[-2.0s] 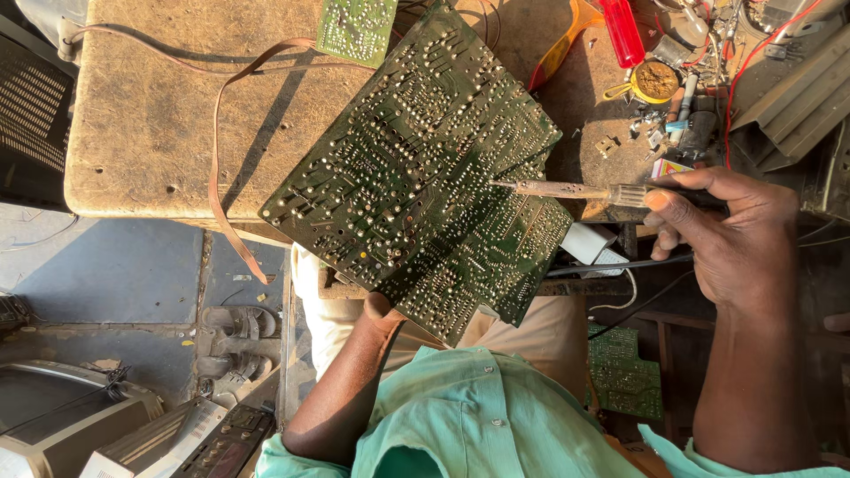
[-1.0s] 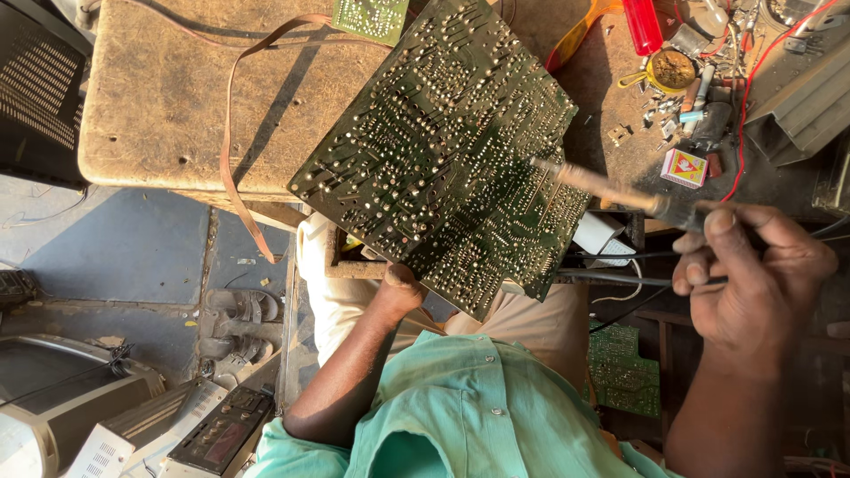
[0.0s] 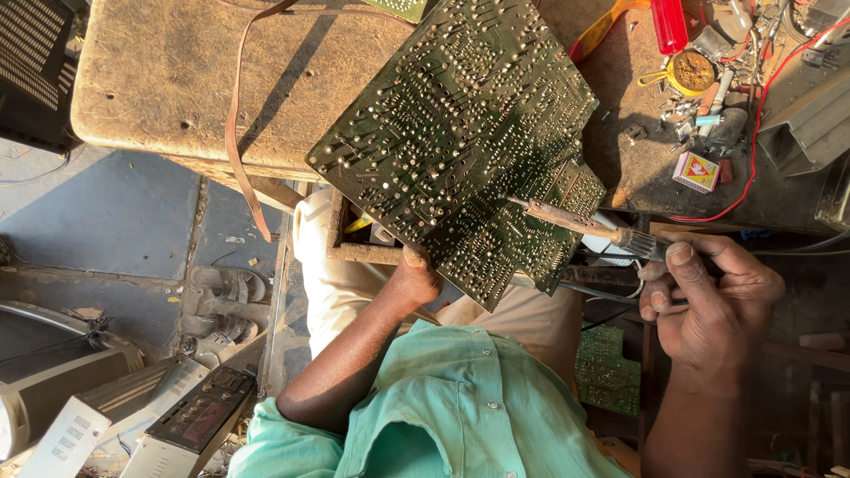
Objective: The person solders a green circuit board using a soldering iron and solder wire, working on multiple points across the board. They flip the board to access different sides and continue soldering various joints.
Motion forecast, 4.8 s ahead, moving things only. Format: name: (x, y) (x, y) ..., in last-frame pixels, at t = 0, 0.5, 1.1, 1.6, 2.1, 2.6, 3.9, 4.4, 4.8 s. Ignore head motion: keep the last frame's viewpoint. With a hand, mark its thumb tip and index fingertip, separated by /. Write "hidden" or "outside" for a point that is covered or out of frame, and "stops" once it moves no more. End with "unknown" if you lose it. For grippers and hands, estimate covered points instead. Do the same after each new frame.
soldering iron: (630, 239) (637, 239) (641, 214) (636, 238) (643, 202) (637, 141) (628, 126) (638, 168) (627, 212)
left hand: (448, 257)/(449, 222) (442, 253)/(450, 212) (432, 258)/(439, 213) (434, 268)/(451, 228) (443, 267)/(452, 223) (442, 259)/(450, 218) (448, 267)/(447, 225) (441, 266)/(448, 226) (429, 243)/(449, 222)
right hand: (677, 246)/(664, 240) (685, 249)/(674, 245) (702, 219)/(694, 216) (680, 256)/(681, 241) (703, 208)/(700, 181) (684, 118)/(678, 96) (682, 101)/(668, 86) (679, 153)/(672, 137) (673, 216)/(666, 204)

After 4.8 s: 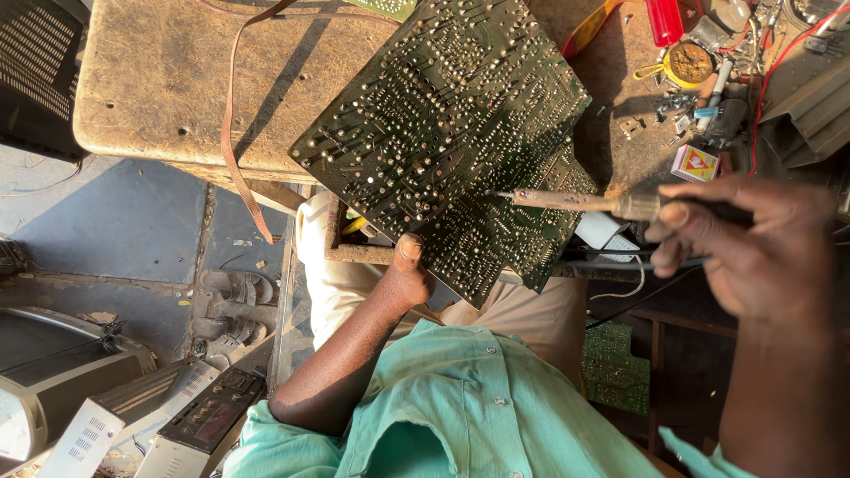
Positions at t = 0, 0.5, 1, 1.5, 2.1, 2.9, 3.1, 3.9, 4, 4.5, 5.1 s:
large green circuit board: (449, 139) (455, 139) (453, 137) (455, 136) (465, 130) (468, 131) (470, 133) (475, 129) (475, 128) (474, 125) (474, 118)
soldering iron: (630, 206) (609, 261) (591, 273) (593, 281) (611, 264) (612, 254) (611, 256) (616, 252) (615, 250) (772, 250) (798, 196)
left hand: (431, 240)/(451, 219) (444, 250)/(449, 216) (435, 257)/(438, 222) (439, 250)/(445, 213) (443, 231)/(456, 196) (452, 256)/(458, 227) (457, 246)/(463, 214) (461, 240)/(465, 206) (464, 240)/(468, 202) (461, 231)/(463, 200) (463, 224)/(478, 191)
right hand: (677, 209)/(670, 197) (640, 286)/(643, 263) (615, 303)/(619, 281) (616, 310)/(625, 287) (640, 288)/(644, 268) (642, 273)/(643, 259) (640, 274)/(642, 260) (648, 272)/(651, 256) (650, 269)/(652, 253) (808, 293)/(798, 275) (803, 223)/(812, 210)

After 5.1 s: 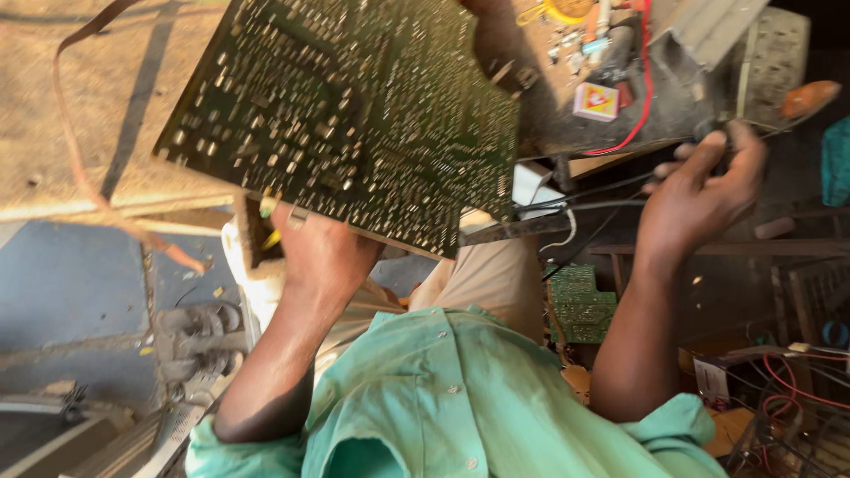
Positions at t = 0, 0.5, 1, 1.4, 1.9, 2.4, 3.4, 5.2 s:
large green circuit board: (348, 106) (370, 101) (374, 102) (386, 80) (365, 71) (377, 76) stops
small metal heat sink: hidden hidden hidden (421, 242) (439, 231) (444, 218) (634, 219) outside
left hand: (382, 217)/(385, 180) (391, 208)/(393, 179) (404, 234)/(389, 219) (404, 273)/(385, 250) (424, 295)/(409, 243) (416, 270)/(422, 227) (355, 226)/(328, 201) unknown
right hand: (714, 140)/(721, 125) (541, 196)/(578, 147) (485, 191)/(483, 174) (510, 141)/(500, 121) (474, 131)/(458, 109) (502, 205)/(514, 149) (694, 226)/(642, 210) outside

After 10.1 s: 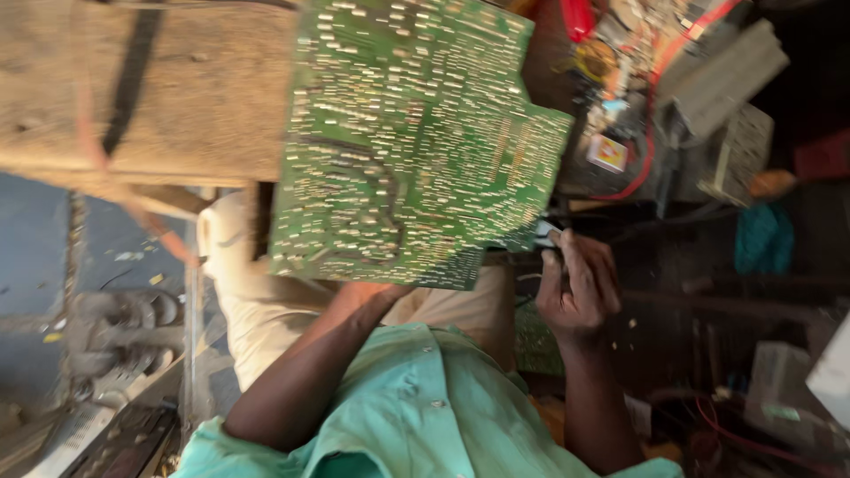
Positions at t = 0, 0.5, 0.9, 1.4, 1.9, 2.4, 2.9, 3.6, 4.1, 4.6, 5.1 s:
large green circuit board: (409, 139) (401, 133) (419, 145) (431, 142) (431, 143) (429, 147) (431, 148) (426, 143) (426, 145) hidden hidden
soldering iron: (668, 173) (668, 173) (689, 188) (640, 193) (564, 200) (545, 196) (558, 176) (553, 173) (542, 183) (531, 206) (535, 220)
left hand: (397, 200)/(423, 189) (396, 186)/(427, 175) (402, 188)/(436, 173) (400, 201)/(431, 183) (428, 222)/(453, 201) (406, 208)/(432, 191) (405, 202)/(431, 188) stops
right hand: (562, 243)/(576, 224) (699, 200)/(721, 197) (679, 200)/(693, 201) (797, 290)/(766, 273) (623, 192)/(623, 193) (612, 191)/(617, 189) (618, 164)/(632, 161) (616, 157)/(614, 150) (594, 173)/(602, 159) (585, 200)/(596, 181) (592, 218)/(597, 204)

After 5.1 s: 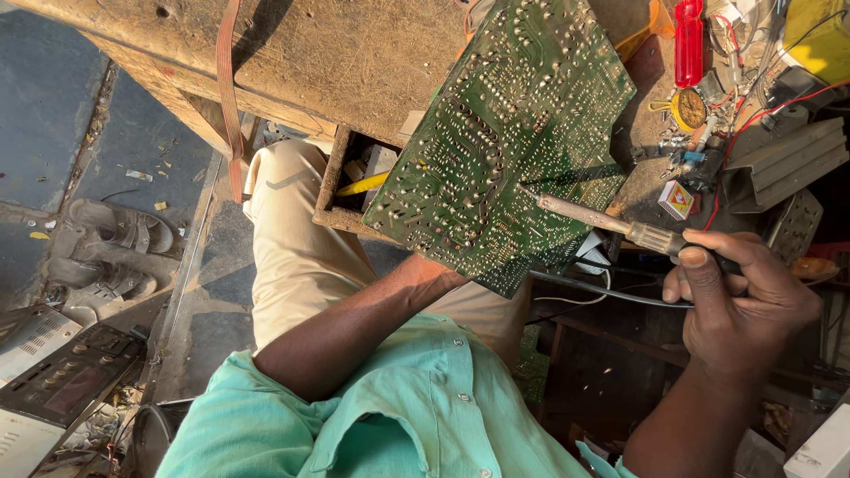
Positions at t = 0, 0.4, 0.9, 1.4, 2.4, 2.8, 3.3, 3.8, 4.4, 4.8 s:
soldering iron: (643, 235) (641, 240) (632, 241) (629, 255) (627, 258) (628, 255) (629, 263) (641, 258) (635, 251) (644, 249)
right hand: (687, 247)/(696, 235) (695, 250)/(685, 251) (675, 251)/(670, 250) (662, 268)/(666, 267) (658, 274)/(671, 266) (652, 274)/(671, 262) (656, 280)/(671, 268) (678, 276)/(684, 273) (669, 271)/(683, 261) (674, 283)/(687, 265)

